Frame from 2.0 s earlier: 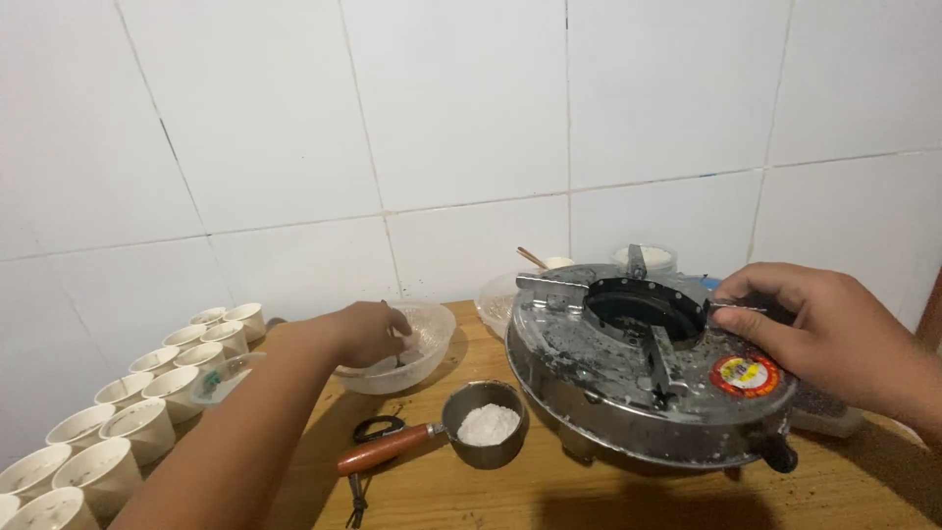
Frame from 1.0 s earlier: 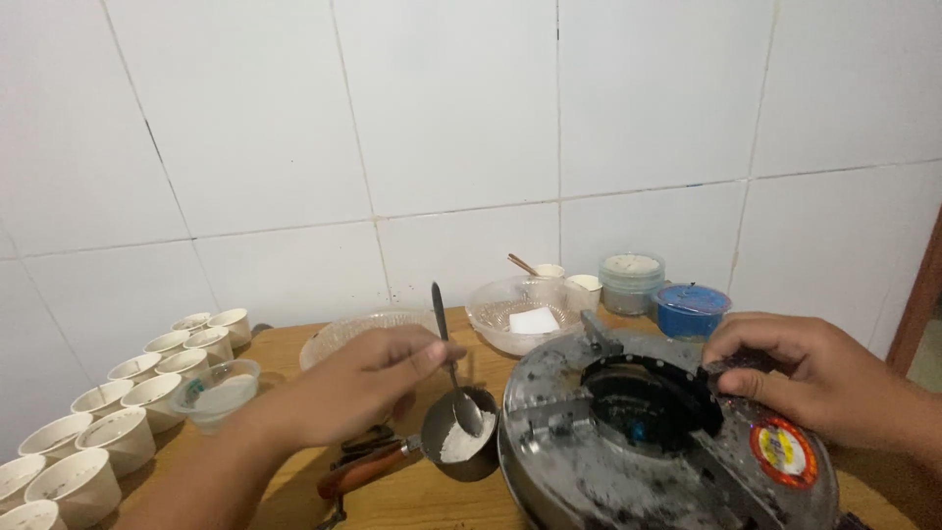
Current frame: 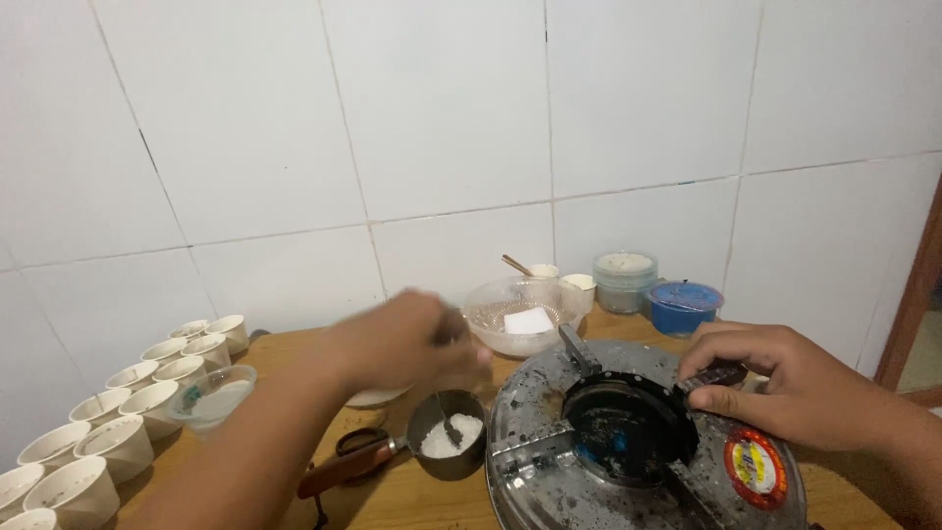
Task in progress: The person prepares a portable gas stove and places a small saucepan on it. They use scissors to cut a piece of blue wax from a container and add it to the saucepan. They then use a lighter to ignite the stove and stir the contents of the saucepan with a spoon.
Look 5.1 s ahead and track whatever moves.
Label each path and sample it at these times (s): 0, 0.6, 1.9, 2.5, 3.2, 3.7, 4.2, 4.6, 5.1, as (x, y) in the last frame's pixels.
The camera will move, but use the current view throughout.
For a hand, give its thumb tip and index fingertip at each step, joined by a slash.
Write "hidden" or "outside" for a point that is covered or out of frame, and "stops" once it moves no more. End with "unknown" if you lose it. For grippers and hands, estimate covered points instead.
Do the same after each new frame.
round metal portable stove: (640, 449) (644, 441) (628, 460) (627, 456) (626, 463) (617, 457) (549, 410) (540, 390) (549, 383)
metal spoon: (443, 412) (430, 412) (430, 412) (430, 412) (430, 412) (430, 412) (340, 401) (335, 394) (352, 381)
small saucepan with wooden handle: (445, 436) (445, 436) (445, 436) (445, 436) (445, 436) (409, 457) (362, 443) (361, 425) (372, 426)
empty clear plastic bowl: (375, 387) (375, 387) (349, 375) (346, 366) (322, 342) (304, 343) stops
clear plastic bowl with white block: (524, 317) (565, 308) (355, 349) (348, 347) (322, 330) (305, 329) stops
left hand: (487, 352)/(444, 365) (522, 333)/(523, 338) (302, 386)/(316, 382) (290, 390)/(293, 400) (320, 347)/(324, 314) (371, 481)/(387, 396) (337, 479)/(320, 469) (339, 464)/(306, 448) (338, 479)/(311, 446)
right hand: (687, 392)/(679, 391) (742, 350)/(663, 347) (670, 378)/(651, 373) (667, 381)/(649, 371) (670, 385)/(649, 376) (654, 382)/(642, 383) (589, 335)/(574, 334) (590, 326)/(594, 337) (600, 310)/(594, 306)

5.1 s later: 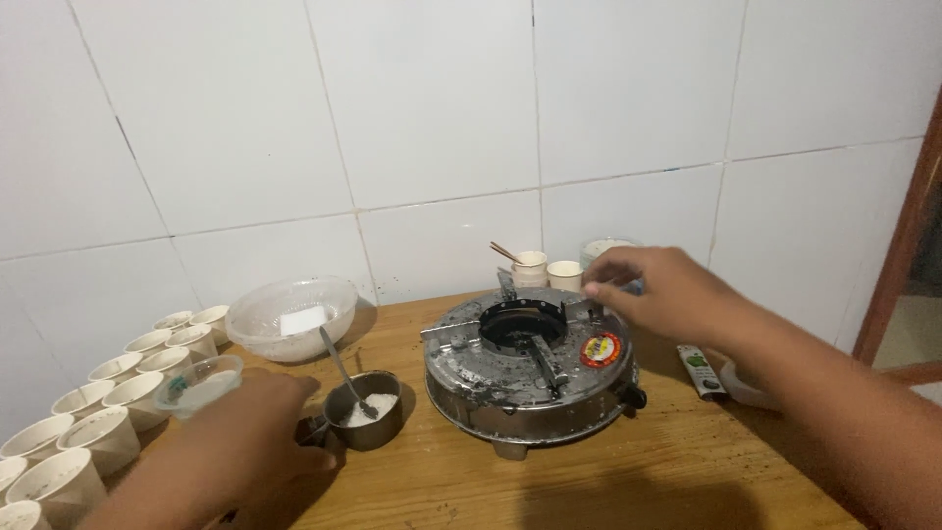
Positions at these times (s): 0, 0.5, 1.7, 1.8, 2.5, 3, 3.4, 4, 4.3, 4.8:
round metal portable stove: (530, 365) (530, 365) (530, 295) (529, 303) (541, 352) (528, 363) stops
small saucepan with wooden handle: (362, 411) (289, 480) stops
plastic tub of blue wax: (672, 290) (672, 290) (672, 290) (672, 290) (672, 290) (672, 290) (669, 301) (684, 303) (683, 273) (609, 272)
left hand: (330, 465)/(302, 434) (544, 295)/(501, 235) (443, 299)/(458, 280) (444, 298)/(459, 282) (464, 313)/(468, 305) (465, 322)/(461, 317) (494, 311)/(485, 303) (501, 313)/(498, 307) (505, 308)/(505, 300) (580, 360)/(537, 223)
right hand: (586, 294)/(581, 291) (695, 192)/(709, 191) (587, 276)/(593, 258) (583, 275)/(591, 259) (589, 293)/(594, 292) (657, 293)/(667, 256) (652, 297)/(671, 286) (682, 273)/(684, 275) (682, 236)/(687, 246) (618, 226)/(612, 238)

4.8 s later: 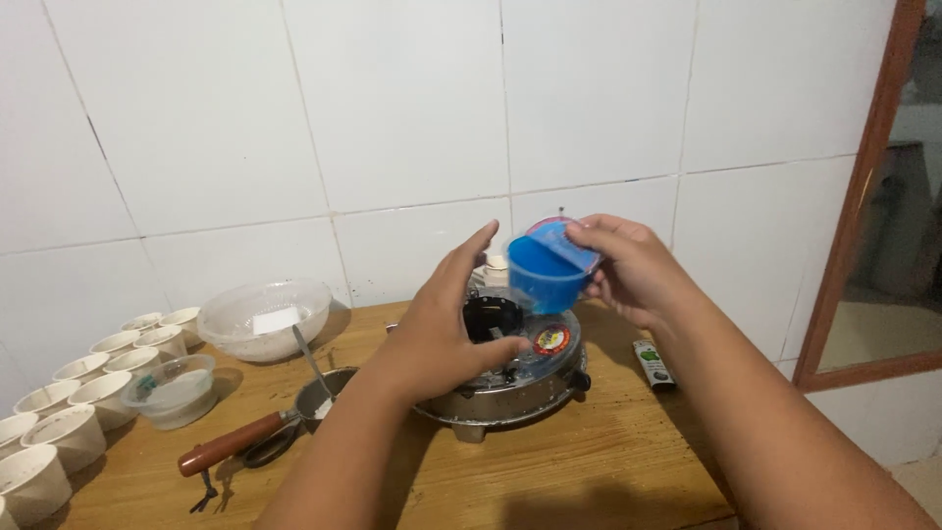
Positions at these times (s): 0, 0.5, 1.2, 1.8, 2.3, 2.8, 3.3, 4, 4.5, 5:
plastic tub of blue wax: (551, 268) (450, 302) (207, 290) (194, 330) (204, 328) (216, 331) (223, 331) (250, 312) (350, 284) (378, 268)
black-handled scissors: (269, 445) (269, 445) (269, 445) (234, 441) (271, 460) (301, 459) (325, 474) (451, 406) (531, 225) (529, 165)
left hand: (532, 351)/(495, 226) (491, 391)/(477, 212) (271, 330)/(232, 245) (271, 359)/(223, 287) (292, 356)/(231, 281) (309, 356)/(259, 284) (308, 358)/(257, 286) (343, 347)/(299, 268) (457, 325)/(406, 252) (452, 313)/(394, 236)
right hand: (572, 230)/(568, 242) (516, 238)/(506, 257) (320, 409)/(315, 423) (292, 459)/(290, 473) (295, 462)/(365, 448) (324, 478)/(349, 457) (348, 496)/(398, 476) (457, 325)/(458, 335) (605, 175)/(620, 169) (622, 140)/(648, 152)

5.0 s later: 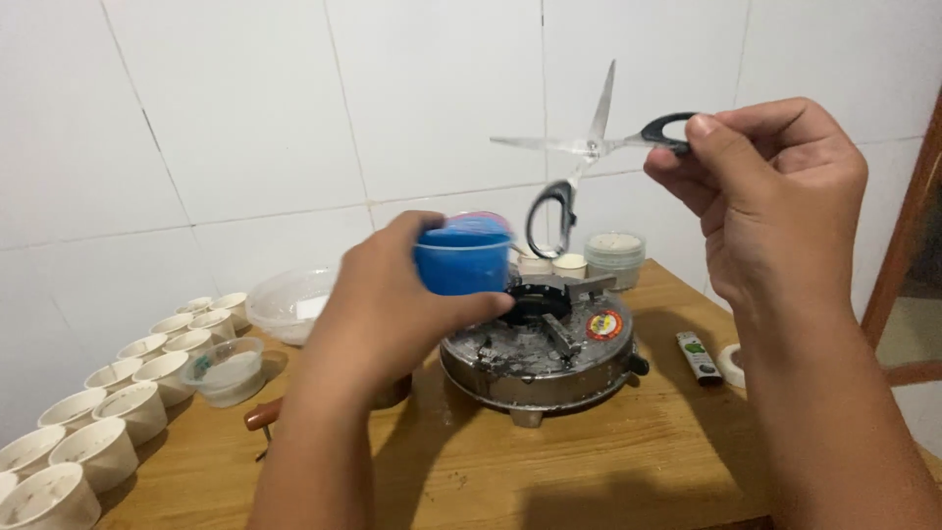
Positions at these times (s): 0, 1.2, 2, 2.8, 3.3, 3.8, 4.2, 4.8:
plastic tub of blue wax: (464, 256) (468, 232) (455, 254) (398, 266) (523, 314) (539, 323) (545, 330) (545, 333)
black-handled scissors: (593, 150) (525, 174) (630, 169) (774, 227) (651, 231) (593, 271) (577, 275) (571, 284)
left hand: (508, 304)/(444, 225) (523, 268)/(451, 196) (500, 296)/(437, 222) (429, 312)/(382, 229) (510, 391)/(534, 266) (523, 393)/(557, 261) (533, 406)/(554, 245) (534, 409)/(551, 244)
right hand: (693, 122)/(724, 134) (567, 203)/(561, 174) (621, 193)/(645, 144) (739, 158)/(769, 124) (784, 160)/(754, 75) (727, 272)/(691, 120) (688, 315)/(669, 142) (680, 333)/(655, 167)

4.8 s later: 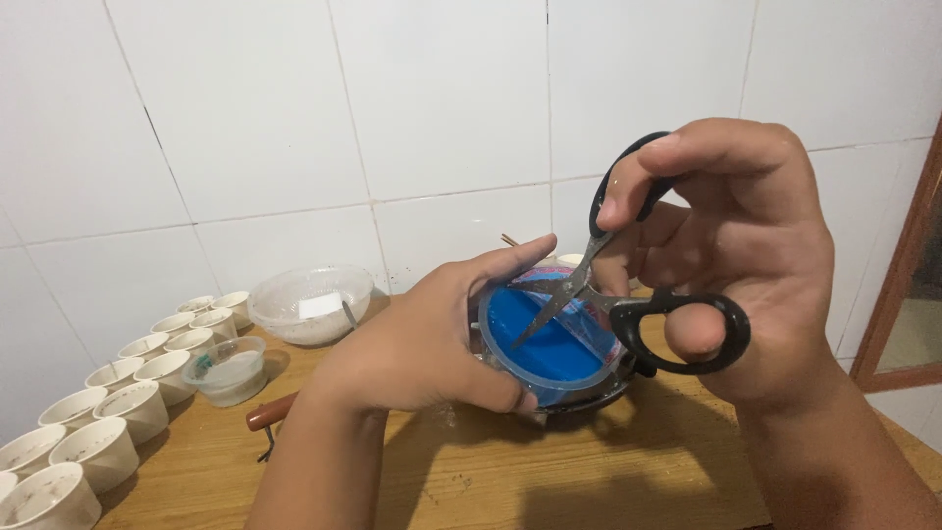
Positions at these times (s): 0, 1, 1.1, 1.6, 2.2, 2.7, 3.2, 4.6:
plastic tub of blue wax: (549, 333) (526, 325) (525, 324) (521, 314) (512, 310) (530, 314) (537, 314) (548, 337)
black-handled scissors: (578, 283) (547, 324) (546, 327) (553, 339) (582, 330) (599, 238) (598, 255) (598, 286)
left hand: (538, 411)/(555, 243) (529, 382)/(568, 288) (527, 377)/(531, 249) (526, 367)/(562, 273) (521, 365)/(524, 248) (522, 388)/(529, 240) (514, 381)/(534, 227) (519, 403)/(559, 242)
right hand: (691, 334)/(663, 164) (592, 425)/(559, 278) (585, 428)/(550, 288) (575, 425)/(522, 230) (565, 365)/(523, 281) (684, 203)/(651, 124) (714, 211)/(667, 111) (690, 287)/(643, 169)

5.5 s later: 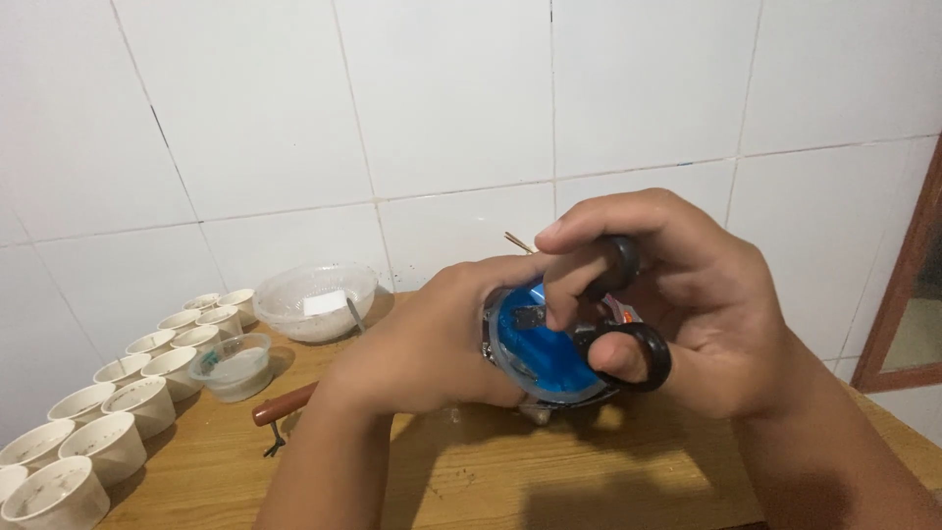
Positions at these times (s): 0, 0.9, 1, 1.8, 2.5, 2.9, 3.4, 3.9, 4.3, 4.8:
plastic tub of blue wax: (548, 339) (542, 309) (544, 309) (542, 299) (520, 304) (497, 290) (420, 287) (427, 272) (428, 239) (457, 240)
black-handled scissors: (571, 318) (575, 297) (574, 294) (589, 307) (658, 178) (660, 169) (648, 186) (615, 216) (608, 221) (589, 228)
piece of blue wax: hidden hidden hidden (529, 328) (540, 254) (549, 226) (559, 235) (559, 267) (558, 274) (554, 285)
left hand: (540, 417)/(591, 283) (534, 374)/(547, 218) (530, 375)/(554, 216) (526, 358)/(555, 201) (519, 373)/(492, 235) (508, 351)/(465, 226) (435, 314)/(376, 214) (452, 301)/(420, 289) (453, 263)/(409, 249) (484, 272)/(434, 236)
right hand: (597, 354)/(557, 239) (625, 319)/(590, 212) (629, 313)/(590, 208) (650, 317)/(598, 224) (759, 101)/(707, 78) (742, 97)/(711, 102) (703, 127)/(698, 135) (646, 153)/(649, 152) (635, 164)/(637, 163) (599, 173)/(607, 172)

